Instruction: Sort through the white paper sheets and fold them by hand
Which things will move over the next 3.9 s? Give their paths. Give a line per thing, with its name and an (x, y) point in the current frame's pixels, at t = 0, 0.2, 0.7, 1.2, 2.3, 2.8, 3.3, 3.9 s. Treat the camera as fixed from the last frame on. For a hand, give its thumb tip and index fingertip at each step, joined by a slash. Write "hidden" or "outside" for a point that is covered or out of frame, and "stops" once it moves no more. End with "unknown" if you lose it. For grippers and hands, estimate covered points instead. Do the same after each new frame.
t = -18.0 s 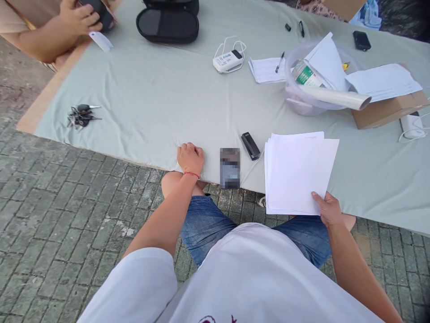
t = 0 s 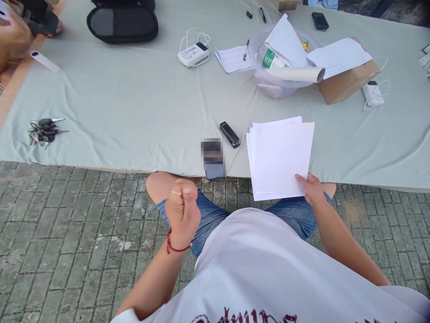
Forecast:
stack of white paper sheets: (279, 159) (283, 169) (271, 172) (267, 172) (270, 172) (268, 171) (274, 170) (271, 173)
left hand: (202, 190)/(207, 196) (227, 192)/(223, 202) (242, 188)/(242, 192) (239, 189)/(236, 190) (247, 186)/(245, 191) (241, 182)/(238, 187) (240, 184)/(242, 184) (246, 183)/(245, 188)
right hand: (297, 176)/(296, 171) (296, 185)/(295, 181) (285, 189)/(285, 183) (281, 192)/(279, 188) (287, 192)/(285, 186) (285, 192)/(283, 186) (294, 190)/(293, 184) (289, 194)/(287, 188)

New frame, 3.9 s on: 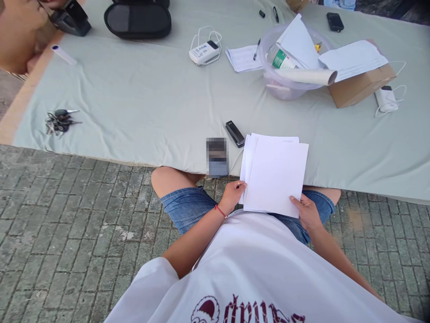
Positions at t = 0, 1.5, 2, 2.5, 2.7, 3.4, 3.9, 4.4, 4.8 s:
left hand: (248, 183)/(247, 189) (247, 180)/(248, 188) (249, 184)/(243, 187) (246, 184)/(245, 176) (246, 186)/(250, 186) (246, 184)/(243, 189) (245, 185)/(241, 184) (245, 183)/(244, 186) (249, 182)/(248, 182)
right hand: (291, 197)/(289, 191) (293, 197)/(290, 191) (293, 196)/(291, 192) (300, 193)/(300, 189) (299, 194)/(299, 189) (295, 196)/(293, 192) (305, 193)/(304, 188) (287, 194)/(288, 193) (285, 188)/(284, 186)

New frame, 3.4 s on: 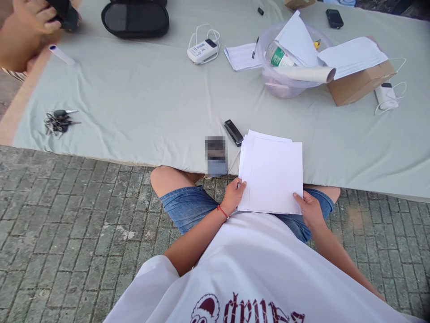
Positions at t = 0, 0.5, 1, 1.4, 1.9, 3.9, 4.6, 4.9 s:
stack of white paper sheets: (271, 173) (277, 172) (265, 172) (266, 175) (269, 177) (294, 155) (273, 179) (271, 179)
left hand: (246, 182)/(243, 188) (245, 184)/(240, 183) (244, 182)/(243, 184) (249, 181)/(247, 181) (260, 185)/(259, 184) (269, 150)/(271, 148) (260, 177)/(262, 178) (261, 185)/(260, 182)
right hand: (294, 194)/(292, 190) (304, 191)/(303, 186) (287, 193)/(288, 192) (285, 187)/(283, 184) (287, 183)/(284, 179) (306, 155)/(306, 142) (292, 177)/(292, 178) (294, 181)/(293, 183)

